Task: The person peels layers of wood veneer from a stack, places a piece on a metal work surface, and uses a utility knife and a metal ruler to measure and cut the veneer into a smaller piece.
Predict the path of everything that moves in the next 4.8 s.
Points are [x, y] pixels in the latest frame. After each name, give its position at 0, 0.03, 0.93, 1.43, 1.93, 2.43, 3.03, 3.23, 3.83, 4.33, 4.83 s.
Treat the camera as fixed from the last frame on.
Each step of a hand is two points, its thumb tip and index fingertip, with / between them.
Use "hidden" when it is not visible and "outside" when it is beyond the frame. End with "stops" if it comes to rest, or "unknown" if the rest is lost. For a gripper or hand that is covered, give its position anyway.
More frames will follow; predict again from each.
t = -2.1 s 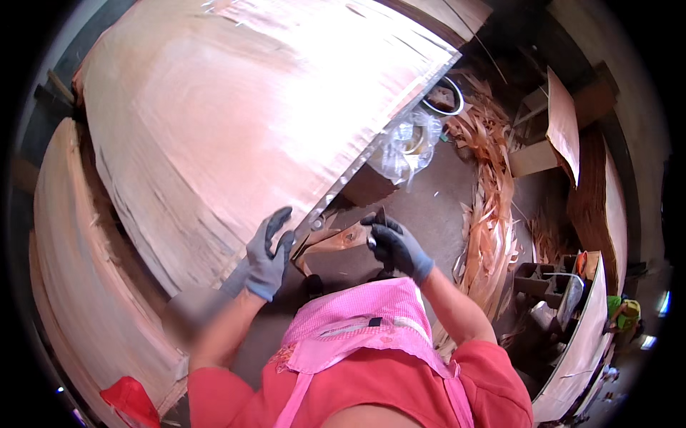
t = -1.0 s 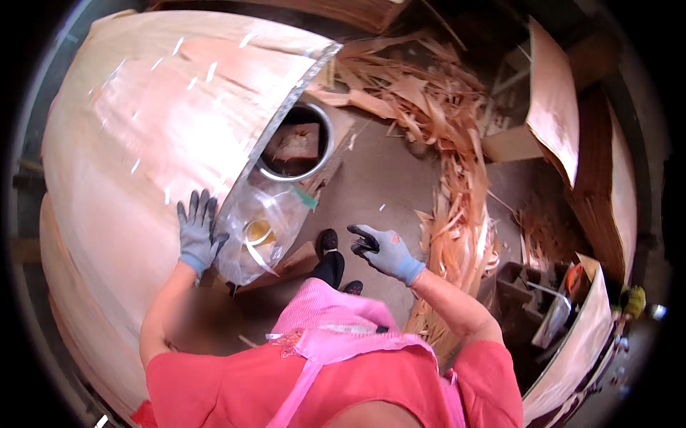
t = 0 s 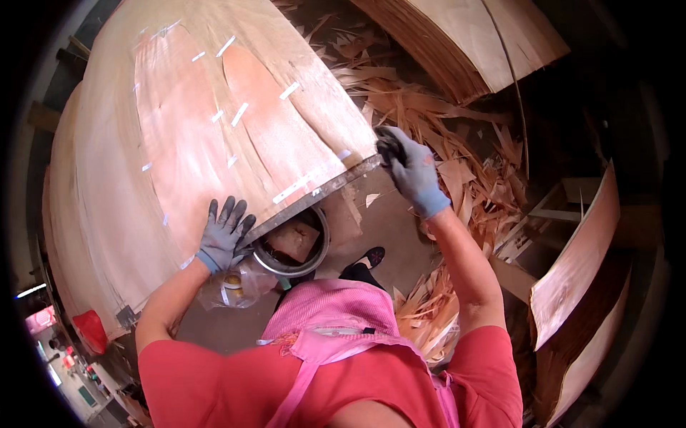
large taped veneer sheet: [182, 128] [182, 128] [182, 128] [182, 128] [182, 128] [182, 128] [182, 128] [182, 128] [141, 147] [180, 111] [217, 80]
long bamboo stick: [514, 80] [514, 80] [514, 80] [517, 51] [497, 26] [187, 68] [116, 184] [108, 198] [81, 199] [96, 196] hidden
left hand: [250, 251]/[253, 215] [249, 253]/[252, 216] [304, 178]/[299, 133] [324, 179]/[320, 135] [333, 184]/[321, 142] [269, 214]/[253, 184] [150, 305]/[139, 309] [155, 298]/[142, 303] [146, 294]/[145, 298] [151, 235]/[147, 229] [262, 163]/[262, 157]
right hand: [384, 152]/[383, 133] [377, 148]/[376, 129] [508, 209]/[515, 197] [524, 163]/[532, 152] [502, 148]/[500, 144] [384, 223]/[383, 212] [310, 253]/[311, 243] [314, 261]/[315, 262] [300, 273]/[301, 264] [277, 266]/[269, 242] [247, 250]/[237, 223]

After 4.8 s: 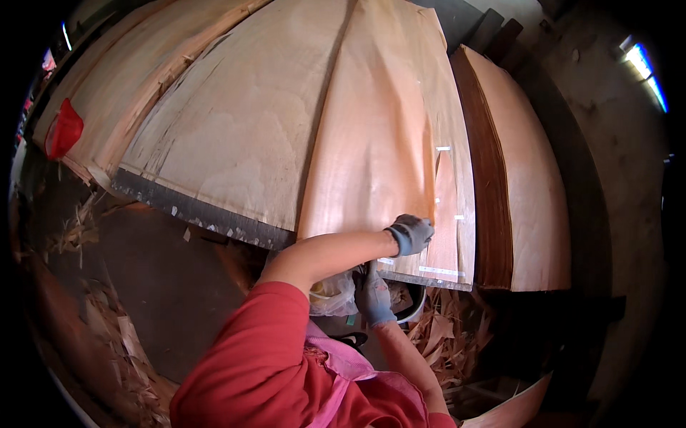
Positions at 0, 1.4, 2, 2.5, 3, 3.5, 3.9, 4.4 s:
large taped veneer sheet: [386, 139] [421, 166] [440, 165] [459, 181] [468, 195] [445, 196] [422, 186] [419, 186]
dark utility knife: hidden [483, 232] [505, 240] [534, 225] [550, 225] [525, 239] hidden hidden
long ragged veneer strip: hidden [349, 197] [366, 177] [367, 175] [363, 180] [355, 172] [352, 169] [352, 157]
left hand: [427, 241]/[425, 236] [304, 216]/[304, 187] [332, 257]/[335, 230] [365, 265]/[377, 241] [387, 247]/[393, 231] [395, 219]/[396, 210] [391, 221]/[394, 207] [373, 185]/[377, 168]
right hand: [357, 276]/[372, 254] [463, 232]/[465, 228] [487, 240]/[488, 232] [513, 229]/[514, 224] [530, 229]/[532, 234] [511, 242]/[510, 240] [419, 245]/[437, 236] [412, 248]/[426, 236]

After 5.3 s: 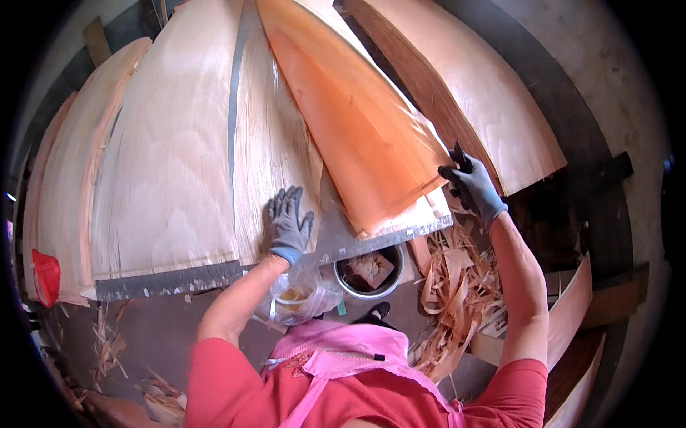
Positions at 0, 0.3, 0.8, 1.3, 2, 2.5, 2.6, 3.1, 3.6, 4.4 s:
large taped veneer sheet: [354, 118] [359, 113] [417, 129] [487, 158] [502, 116] [500, 108] [505, 110] [502, 111] [502, 114] [517, 99]
dark utility knife: [459, 157] [467, 161] [492, 175] [551, 158] [565, 166] [559, 160] [560, 164] [553, 173] [555, 159] [567, 113]
long ragged veneer strip: [268, 150] [269, 150] [275, 128] stops
short torn veneer scrap: hidden hidden hidden hidden [483, 148] [484, 143] [489, 144] [490, 144] [499, 143] [515, 136]
left hand: [310, 216]/[299, 189] [333, 208]/[317, 187] [308, 211]/[297, 190] [291, 217]/[284, 197] [427, 206]/[431, 213] [440, 164]/[433, 165] [454, 151]/[448, 150] [463, 158]/[457, 156] [468, 170]/[461, 171] [468, 166]/[457, 165]
right hand: [441, 168]/[443, 157] [452, 171]/[451, 159] [482, 183]/[480, 175] [542, 162]/[537, 159] [558, 167]/[557, 165] [553, 160]/[551, 159] [555, 165]/[553, 163] [549, 174]/[548, 169] [552, 160]/[548, 158] [565, 116]/[563, 116]

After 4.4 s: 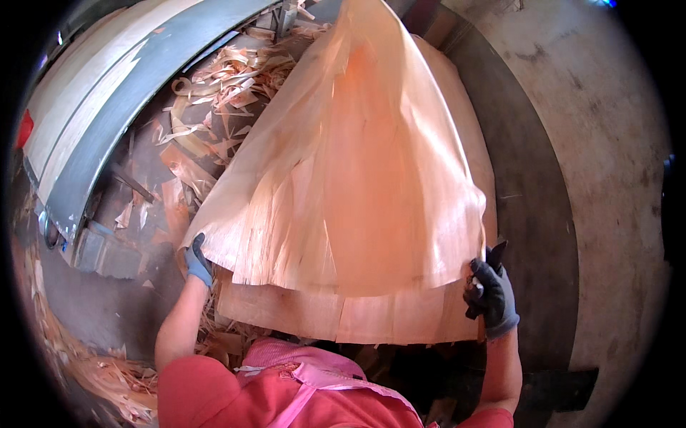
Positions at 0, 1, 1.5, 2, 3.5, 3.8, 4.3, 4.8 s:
large taped veneer sheet: [348, 171] [386, 168] [394, 166] [373, 151] [338, 218] [346, 226] [363, 249] [379, 201]
dark utility knife: [493, 258] [504, 285] [506, 290] [513, 282] [472, 311] [469, 320] [453, 309] [469, 310]
short torn veneer scrap: [268, 235] [303, 199] [328, 214] [331, 215] [315, 265] [315, 272] [294, 253] [291, 262]
left hand: [203, 235]/[204, 229] [219, 212]/[219, 209] [240, 231]/[241, 234] [255, 244]/[254, 252] [228, 288]/[231, 290] [227, 288]/[230, 289] [210, 279]/[216, 286] [209, 293]/[215, 297]
right hand: [475, 263]/[475, 260] [490, 285]/[493, 278] [495, 289]/[504, 278] [501, 284]/[509, 274] [464, 312]/[474, 302] [459, 320]/[467, 314] [446, 311]/[455, 304] [459, 344]/[470, 336]

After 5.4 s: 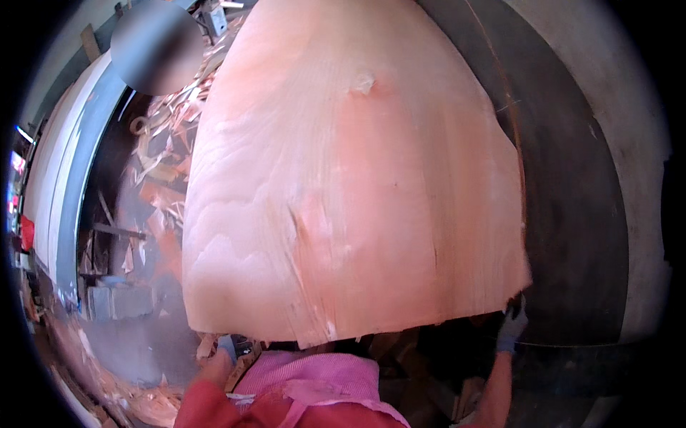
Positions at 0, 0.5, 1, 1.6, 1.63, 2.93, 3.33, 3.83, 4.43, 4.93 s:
long bamboo stick: [518, 144] [395, 212] [377, 254] [364, 271] [364, 271] [188, 147] [72, 211] [40, 203] [42, 195] [51, 182]
dark utility knife: [516, 305] [395, 290] [373, 311] [354, 315] [354, 314] [288, 277] [136, 273] [78, 246] stops
short torn veneer scrap: [311, 278] [311, 278] [308, 300] [264, 345] [266, 347] [245, 406] [223, 424] [188, 424] [69, 325] [59, 287]
left hand: [224, 328]/[237, 327] [273, 317]/[276, 291] [310, 309]/[318, 302] [321, 364]/[322, 362] [319, 371]/[320, 368] [243, 420]/[242, 418] outside outside [69, 341]/[67, 338] [51, 265]/[44, 259]
right hand: [511, 302]/[520, 292] [388, 287]/[395, 279] [365, 308]/[369, 302] [347, 314]/[347, 312] [347, 313]/[347, 312] [264, 267]/[271, 253] [125, 269]/[129, 265] [72, 245]/[79, 244] [71, 239]/[74, 240] [72, 244]/[76, 244]

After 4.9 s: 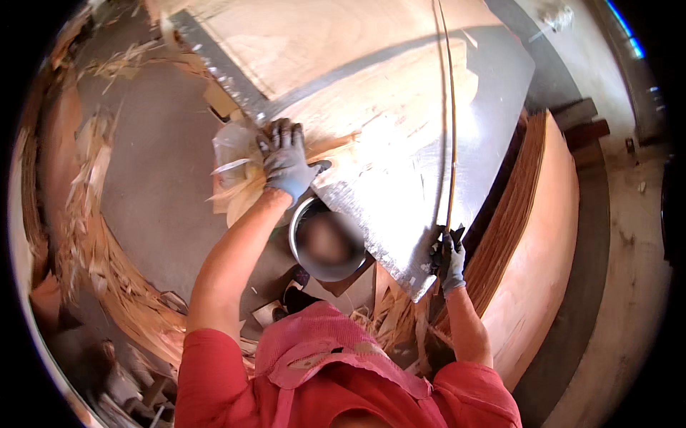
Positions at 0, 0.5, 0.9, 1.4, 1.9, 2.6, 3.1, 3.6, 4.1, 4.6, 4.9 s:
long bamboo stick: [452, 118] [463, 106] [433, 90] [345, 30] [368, 37] [370, 19] [306, 26] [293, 25] [314, 13] [311, 14] [309, 9]
dark utility knife: [452, 239] [444, 257] [405, 236] [329, 147] [317, 140] [249, 128] [205, 120] [194, 111] [194, 110] [199, 89] [204, 78]
long ragged veneer strip: [370, 112] [359, 136] [177, 145] [64, 225] hidden hidden hidden hidden hidden hidden hidden
short torn veneer scrap: [263, 177] [261, 177] [96, 217] hidden hidden hidden hidden hidden hidden hidden hidden
plain pale veneer sheet: [327, 37] [327, 37] [327, 37] [327, 37] [327, 37] [327, 37] [327, 37] [332, 44] [320, 24] [312, 16] [304, 16]
left hand: [324, 161]/[298, 124] [247, 179]/[251, 158] [83, 212]/[82, 216] [45, 255]/[44, 257] [174, 52]/[181, 28] [238, 44]/[256, 27] [256, 39]/[280, 20] [307, 115]/[318, 132] [287, 29]/[292, 37] outside/[233, 3] [213, 16]/[214, 19]
right hand: [447, 233]/[443, 232] [443, 249]/[441, 244] [389, 233]/[400, 225] [323, 133]/[326, 141] [312, 128]/[313, 133] [245, 121]/[256, 124] [201, 116]/[216, 116] [188, 113]/[206, 110] [186, 110]/[199, 108] [199, 85]/[202, 87] [202, 76]/[210, 76]

